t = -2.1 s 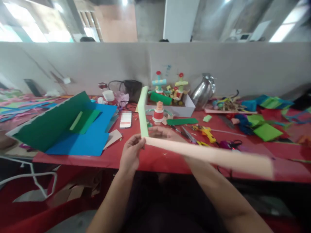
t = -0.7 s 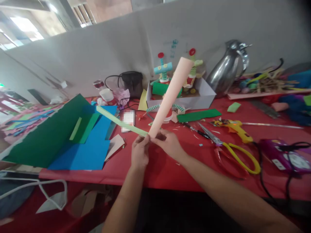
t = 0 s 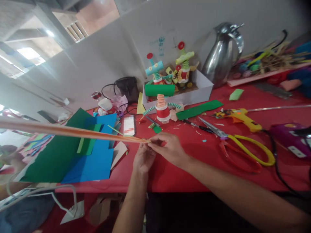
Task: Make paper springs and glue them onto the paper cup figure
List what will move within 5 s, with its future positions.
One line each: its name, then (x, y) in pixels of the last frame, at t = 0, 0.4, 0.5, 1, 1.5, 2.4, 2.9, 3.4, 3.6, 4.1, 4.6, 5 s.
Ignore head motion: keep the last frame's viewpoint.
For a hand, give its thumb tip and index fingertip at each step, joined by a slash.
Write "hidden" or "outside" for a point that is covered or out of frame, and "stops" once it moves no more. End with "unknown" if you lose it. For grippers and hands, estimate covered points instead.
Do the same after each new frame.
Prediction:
joined green and peach paper strips (paper spring): (146, 141) (150, 139) (150, 139) (151, 140) (153, 141) (159, 138) (155, 142) (145, 143) (149, 143) (152, 142) (148, 141) (147, 144)
left hand: (148, 140)/(147, 141) (149, 140)/(147, 139) (149, 139)/(148, 139) (149, 141)/(148, 141) (149, 142)/(151, 137) (152, 147)/(158, 136) (152, 143)/(154, 137) (145, 145)/(144, 144) (149, 146)/(146, 145) (150, 141)/(149, 140) (146, 142)/(144, 142) (145, 146)/(142, 146)
right hand: (149, 143)/(148, 143) (152, 141)/(152, 142) (151, 141)/(152, 142) (151, 141)/(152, 143) (154, 138)/(155, 140) (155, 136)/(160, 141) (154, 144)/(158, 146) (148, 146)/(149, 139) (150, 143)/(152, 144) (152, 140)/(154, 140) (151, 143)/(151, 142) (151, 146)/(150, 147)

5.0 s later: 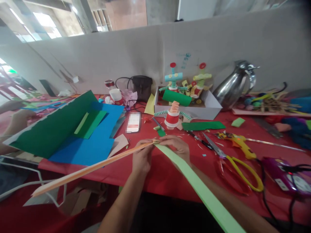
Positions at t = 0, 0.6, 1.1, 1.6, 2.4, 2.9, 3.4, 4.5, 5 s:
joined green and peach paper strips (paper spring): (156, 142) (157, 142) (158, 145) (158, 144) (159, 145) (163, 144) (155, 144) (158, 140) (159, 140)
left hand: (154, 143)/(150, 143) (155, 141)/(152, 144) (156, 146)/(153, 145) (156, 144)/(155, 141) (157, 147)/(156, 143) (159, 147)/(160, 147) (157, 145)/(155, 142) (158, 140)/(157, 139) (158, 141)/(157, 139)
right hand: (162, 145)/(160, 145) (159, 143)/(158, 144) (157, 145)/(156, 148) (159, 143)/(159, 143) (161, 143)/(161, 143) (162, 142)/(164, 147) (162, 144)/(159, 139) (161, 139)/(160, 139) (163, 139)/(162, 138)

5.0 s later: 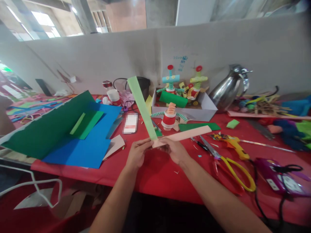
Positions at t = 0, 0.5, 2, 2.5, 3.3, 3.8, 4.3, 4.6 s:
right hand: (159, 140)/(159, 139) (158, 140)/(159, 139) (157, 140)/(156, 138) (156, 141)/(153, 141) (156, 146)/(153, 141) (155, 145)/(152, 142) (154, 143)/(154, 142) (153, 145)/(152, 144)

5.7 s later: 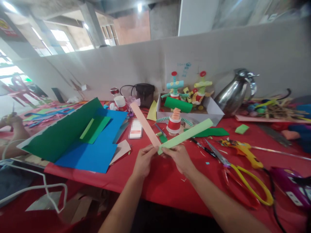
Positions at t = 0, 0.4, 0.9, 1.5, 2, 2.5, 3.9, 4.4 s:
left hand: (159, 147)/(161, 150) (157, 146)/(158, 148) (159, 148)/(159, 145) (160, 150)/(163, 145) (160, 150)/(158, 142) (160, 148)/(157, 142) (160, 148)/(159, 149) (157, 146)/(155, 147)
right hand: (161, 148)/(160, 149) (160, 146)/(158, 148) (163, 145)/(162, 147) (165, 145)/(164, 148) (164, 146)/(161, 147) (164, 147)/(161, 141) (162, 147)/(162, 148) (161, 147)/(160, 147)

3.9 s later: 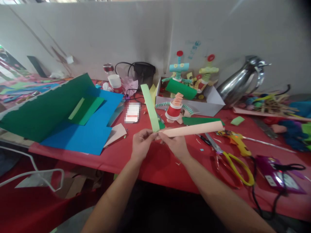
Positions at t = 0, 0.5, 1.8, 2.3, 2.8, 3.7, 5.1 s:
left hand: (157, 133)/(156, 135) (155, 131)/(152, 132) (154, 132)/(151, 131) (153, 135)/(150, 133) (157, 129)/(156, 131) (158, 132)/(157, 131) (160, 137)/(159, 131)

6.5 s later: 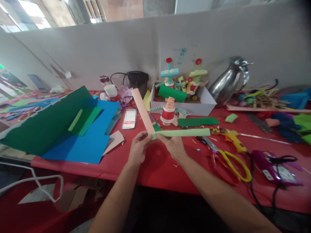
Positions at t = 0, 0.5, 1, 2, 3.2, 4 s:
left hand: (152, 135)/(150, 133) (151, 136)/(150, 136) (153, 139)/(152, 136) (156, 141)/(154, 136) (151, 136)/(149, 133) (150, 136)/(149, 134)

